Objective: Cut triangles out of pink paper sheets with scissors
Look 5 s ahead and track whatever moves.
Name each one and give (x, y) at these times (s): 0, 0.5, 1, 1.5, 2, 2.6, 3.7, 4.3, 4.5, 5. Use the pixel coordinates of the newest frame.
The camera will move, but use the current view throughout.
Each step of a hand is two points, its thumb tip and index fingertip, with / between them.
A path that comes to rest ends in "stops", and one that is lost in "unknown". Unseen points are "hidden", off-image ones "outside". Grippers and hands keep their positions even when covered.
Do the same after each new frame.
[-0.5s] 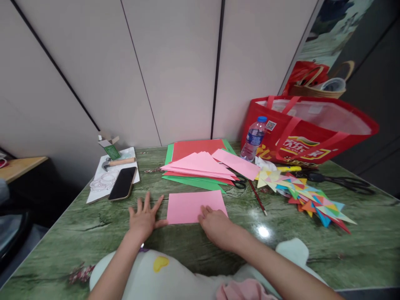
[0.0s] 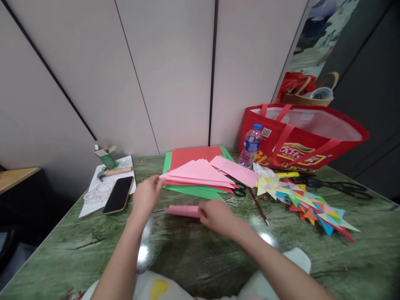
pink paper sheet: (189, 212) (197, 181) (202, 183) (201, 185) (191, 200) (191, 207) (190, 201) stops
pink paper sheet: (199, 172) (199, 172) (199, 172) (199, 172) (199, 172) (199, 172) (198, 170) (178, 181) (181, 177) (192, 178)
left hand: (163, 181)/(159, 177) (191, 189)/(192, 183) (194, 193)/(196, 184) (192, 199)/(200, 191) (183, 197)/(182, 201) (186, 202)/(191, 200) (201, 208)/(205, 198) (184, 184)/(182, 183) (184, 184)/(183, 180) (168, 175)/(178, 177)
right hand: (204, 214)/(201, 217) (208, 188)/(206, 186) (212, 187)/(210, 185) (220, 182)/(222, 179) (214, 200)/(212, 188) (216, 198)/(214, 202) (218, 184)/(213, 176) (204, 203)/(196, 196) (208, 190)/(206, 175) (208, 187)/(209, 182)

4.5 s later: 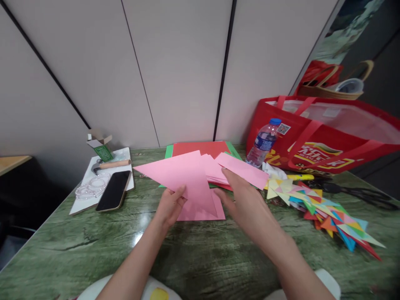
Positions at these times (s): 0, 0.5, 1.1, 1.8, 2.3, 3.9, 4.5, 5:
pink paper sheet: (184, 175) (200, 175) (201, 191) (204, 194) (200, 181) (206, 171) (204, 176) (204, 180)
left hand: (187, 185)/(186, 180) (169, 174)/(180, 176) (178, 189)/(180, 175) (181, 192)/(183, 183) (177, 190)/(178, 182) (181, 180)/(180, 182) (183, 185)/(178, 171) (183, 183)/(180, 179)
right hand: (216, 194)/(214, 176) (216, 190)/(215, 183) (224, 178)/(227, 186) (221, 183)/(235, 191) (230, 186)/(226, 169) unknown

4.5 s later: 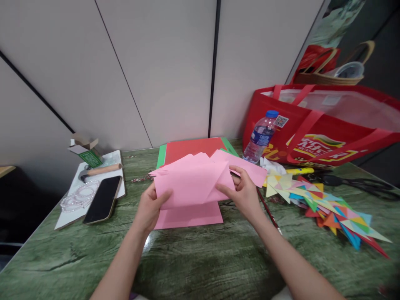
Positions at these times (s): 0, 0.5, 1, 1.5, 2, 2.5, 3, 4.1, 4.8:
pink paper sheet: (193, 185) (194, 191) (195, 195) (195, 197) (196, 198) (196, 197) (195, 197) (196, 195) (192, 189)
left hand: (174, 192)/(168, 175) (173, 190)/(171, 184) (167, 186)/(165, 187) (168, 188)/(163, 180) (167, 187)/(162, 182) (167, 188)/(164, 186) (167, 187)/(163, 186) (167, 186)/(162, 185) (163, 187)/(160, 187)
right hand: (218, 186)/(228, 168) (222, 183)/(229, 164) (222, 181)/(224, 171) (223, 180)/(227, 172) (223, 181)/(226, 174) (223, 181)/(225, 174) (223, 180)/(225, 173) (227, 176)/(228, 177) (227, 179)/(229, 178)

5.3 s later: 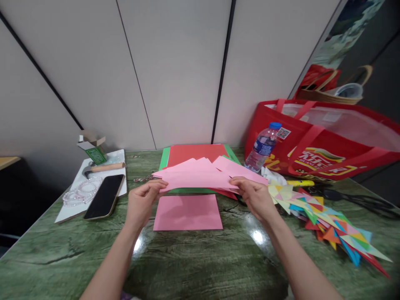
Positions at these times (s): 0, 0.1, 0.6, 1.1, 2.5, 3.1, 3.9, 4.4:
pink paper sheet: (197, 181) (196, 182) (196, 183) (196, 186) (198, 187) (198, 187) (198, 186) (188, 196)
left hand: (160, 184)/(164, 189) (157, 183)/(164, 190) (172, 192)/(165, 183) (176, 195)/(171, 193) (176, 197)/(172, 198) (176, 199)/(175, 198) (177, 198)/(175, 196) (170, 211)/(164, 206)
right hand: (238, 182)/(232, 185) (237, 182)/(232, 186) (225, 192)/(229, 189) (223, 196)/(229, 195) (224, 197)/(227, 195) (224, 198)/(226, 194) (224, 195)/(229, 193) (214, 206)/(220, 205)

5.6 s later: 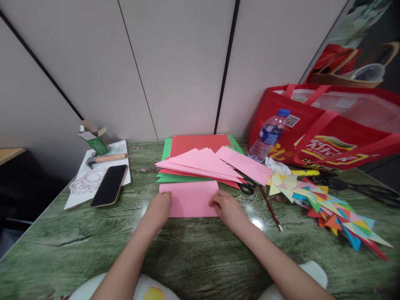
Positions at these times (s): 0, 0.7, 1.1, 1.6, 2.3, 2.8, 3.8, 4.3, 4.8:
left hand: (165, 203)/(170, 204) (186, 208)/(190, 204) (186, 204)/(191, 200) (183, 206)/(190, 192) (181, 203)/(187, 188) (180, 201)/(187, 185) (176, 196)/(166, 185) stops
right hand: (218, 205)/(211, 207) (206, 205)/(202, 204) (202, 202)/(197, 198) (200, 203)/(189, 187) (201, 202)/(189, 186) (201, 200)/(190, 186) (208, 199)/(200, 184) (220, 198)/(212, 184) (220, 193)/(212, 184)

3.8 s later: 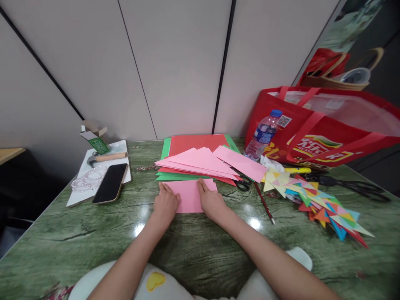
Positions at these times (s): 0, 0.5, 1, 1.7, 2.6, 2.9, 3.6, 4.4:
pink paper sheet: (199, 162) (199, 162) (199, 162) (199, 158) (185, 173) (188, 176) (201, 176) (191, 187)
left hand: (175, 193)/(166, 183) (175, 194)/(166, 183) (173, 193)/(165, 185) (194, 189)/(192, 183) (182, 177)/(180, 178) (183, 180)/(180, 176) (193, 185)/(195, 172) (158, 182)/(205, 189)
right hand: (206, 196)/(198, 182) (217, 194)/(210, 182) (217, 189)/(210, 181) (228, 181)/(215, 171) (204, 202)/(207, 195) (204, 189)/(213, 187) (212, 181)/(222, 175) (199, 210)/(205, 200)

